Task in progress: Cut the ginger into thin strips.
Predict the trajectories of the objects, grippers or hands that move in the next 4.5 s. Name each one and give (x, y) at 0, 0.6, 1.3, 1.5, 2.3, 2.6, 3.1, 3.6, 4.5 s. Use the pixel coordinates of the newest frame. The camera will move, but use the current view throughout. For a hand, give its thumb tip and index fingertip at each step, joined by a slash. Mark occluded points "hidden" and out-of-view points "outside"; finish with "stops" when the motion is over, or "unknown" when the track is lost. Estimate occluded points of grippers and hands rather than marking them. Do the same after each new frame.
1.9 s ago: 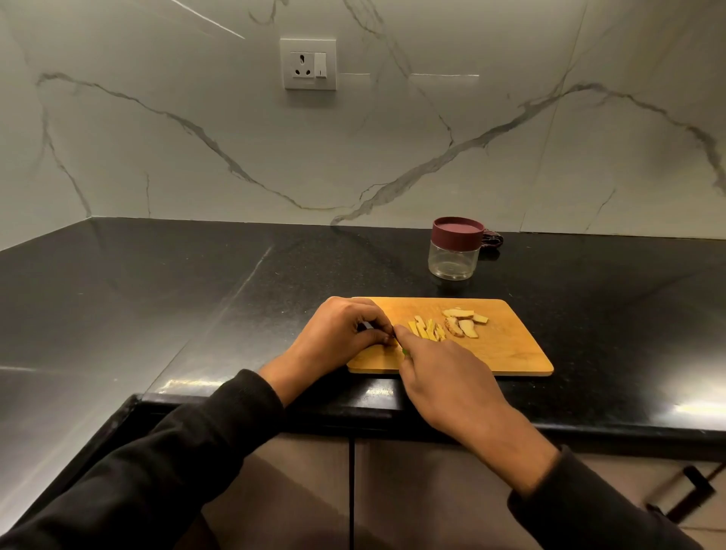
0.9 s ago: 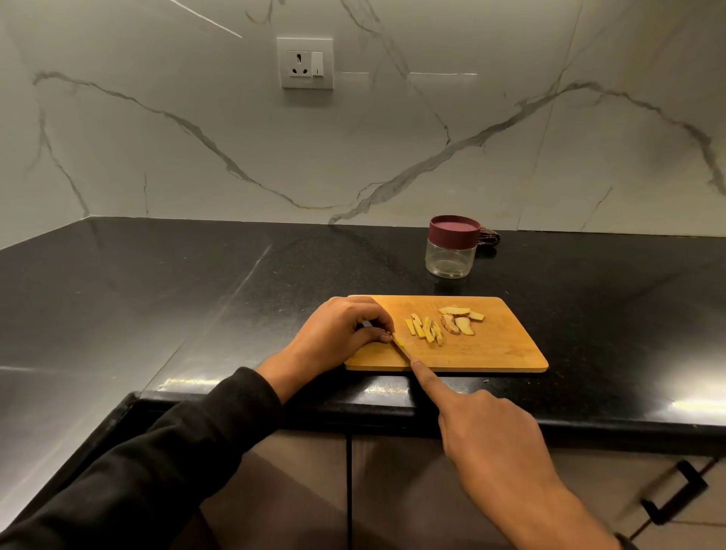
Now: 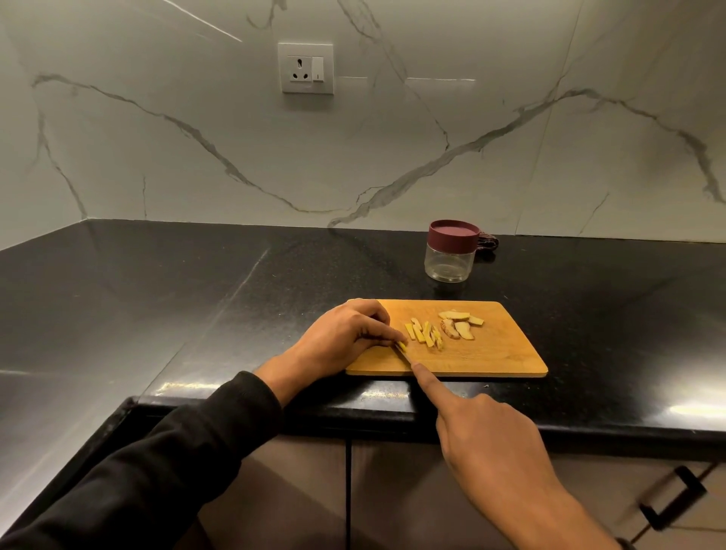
left hand: (387, 338)/(406, 335) (388, 337)/(401, 322) (385, 337)/(392, 335) stops
right hand: (438, 393)/(421, 335) (438, 385)/(427, 329) (431, 372)/(422, 321) (423, 371)/(414, 323) (422, 383)/(411, 328) (458, 395)/(429, 336) (438, 382)/(428, 328) (407, 358)/(398, 316) (414, 378)/(407, 323)

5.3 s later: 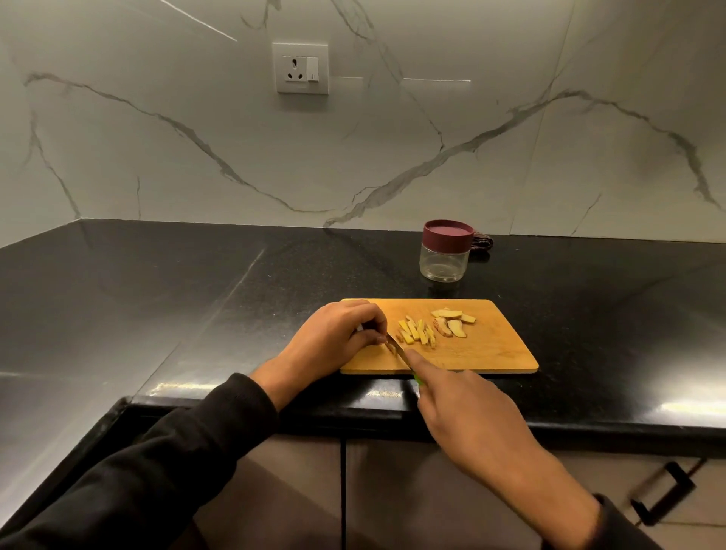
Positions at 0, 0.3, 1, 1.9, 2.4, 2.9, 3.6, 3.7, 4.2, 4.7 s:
small knife with green handle: (400, 354) (401, 354) (401, 352) (406, 348) (409, 341) (404, 341) (410, 341) (404, 346) (412, 341) (416, 343)
left hand: (380, 336)/(385, 332) (384, 342)/(389, 338) (385, 341)/(388, 337) (385, 340)/(389, 338) (385, 340)/(394, 326) (383, 341)/(383, 333) (383, 340)/(384, 334) (383, 341)/(384, 333) (388, 337)/(384, 329) (415, 298)/(421, 293)
right hand: (414, 376)/(404, 328) (409, 366)/(398, 319) (411, 366)/(401, 319) (442, 371)/(422, 320) (426, 367)/(419, 317) (421, 361)/(414, 312) (426, 357)/(418, 311) (424, 361)/(411, 314) (435, 355)/(423, 314) (435, 354)/(425, 314)

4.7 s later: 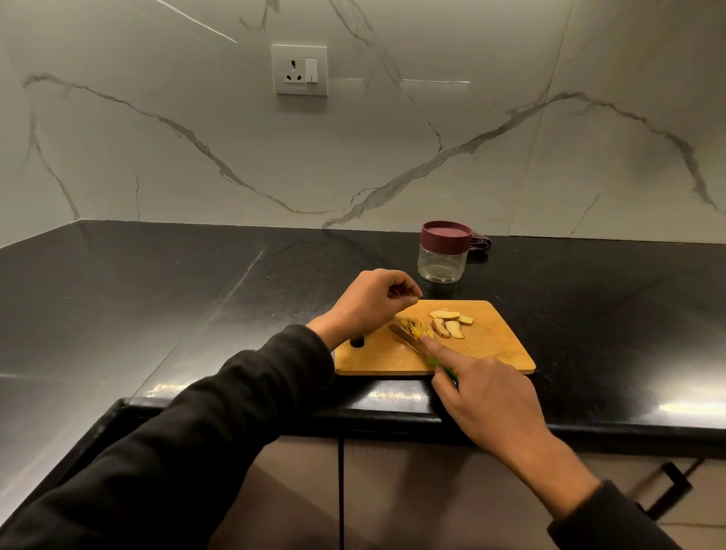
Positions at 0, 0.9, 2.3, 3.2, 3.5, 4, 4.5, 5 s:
long ginger slice: (445, 314) (445, 312) (435, 286) (377, 316) (382, 332) (386, 338) (381, 339) (382, 343)
left hand: (413, 298)/(419, 294) (434, 310)/(438, 304) (426, 287)/(425, 283) (367, 320)/(366, 315) (368, 333)/(372, 329) (405, 350)/(392, 330) (384, 345)/(394, 337) (386, 345)/(390, 340)
right hand: (433, 355)/(422, 315) (434, 354)/(424, 315) (432, 355)/(423, 313) (435, 354)/(424, 316) (435, 354)/(424, 316) (434, 354)/(423, 316) (434, 354)/(425, 315) (417, 359)/(411, 314)

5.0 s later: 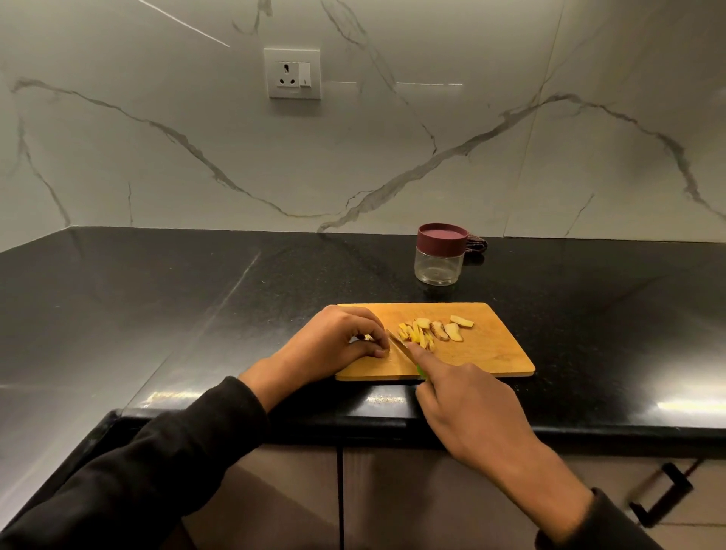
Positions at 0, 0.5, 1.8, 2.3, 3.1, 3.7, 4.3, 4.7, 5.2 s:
small knife with green handle: (403, 349) (396, 351) (396, 352) (392, 355) (393, 364) (401, 356) (394, 359) stops
right hand: (415, 364)/(409, 318) (401, 362)/(394, 319) (408, 373)/(402, 324) (405, 377)/(396, 325) (426, 403)/(411, 343) (420, 388)/(413, 334) (396, 361)/(389, 318) (392, 360)/(387, 317) (426, 399)/(406, 337)

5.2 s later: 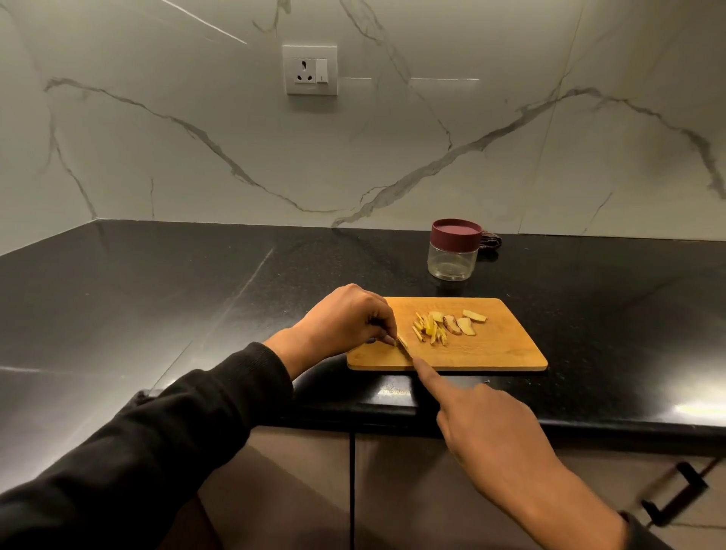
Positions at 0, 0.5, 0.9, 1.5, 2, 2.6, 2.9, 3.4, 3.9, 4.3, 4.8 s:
left hand: (389, 336)/(396, 336) (391, 336)/(407, 333) (389, 333)/(404, 322) (392, 336)/(398, 337) (391, 336)/(397, 335) (388, 335)/(393, 336) (389, 334)/(395, 333) (388, 334)/(414, 321) (390, 336)/(394, 335) stops
right hand: (438, 389)/(419, 329) (454, 388)/(427, 331) (448, 383)/(430, 329) (409, 355)/(400, 313) (408, 360)/(398, 313) (438, 389)/(420, 330) (439, 388)/(420, 330) (440, 387)/(424, 331) (434, 380)/(425, 328) (412, 358)/(402, 317) (409, 358)/(401, 313)

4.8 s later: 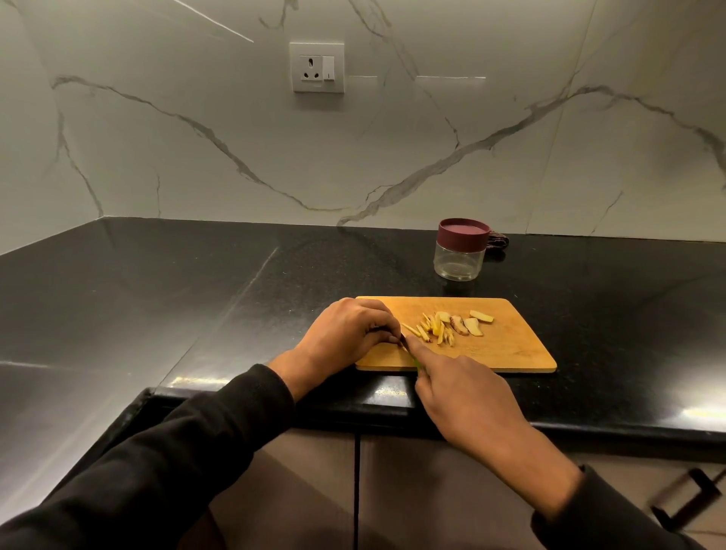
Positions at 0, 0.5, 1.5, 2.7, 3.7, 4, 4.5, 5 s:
small knife with green handle: (408, 349) (414, 353) (415, 362) (407, 347) (425, 338) (428, 340) (436, 348) (431, 339)
left hand: (395, 336)/(399, 332) (394, 336)/(397, 334) (396, 337)/(406, 334) (375, 314)/(390, 314) (392, 318)/(396, 313) (416, 310)/(416, 308) (458, 318)/(456, 309) (449, 290)/(451, 283)
right hand: (415, 359)/(407, 313) (441, 386)/(429, 330) (453, 404)/(432, 345) (429, 375)/(424, 323) (447, 358)/(438, 311) stops

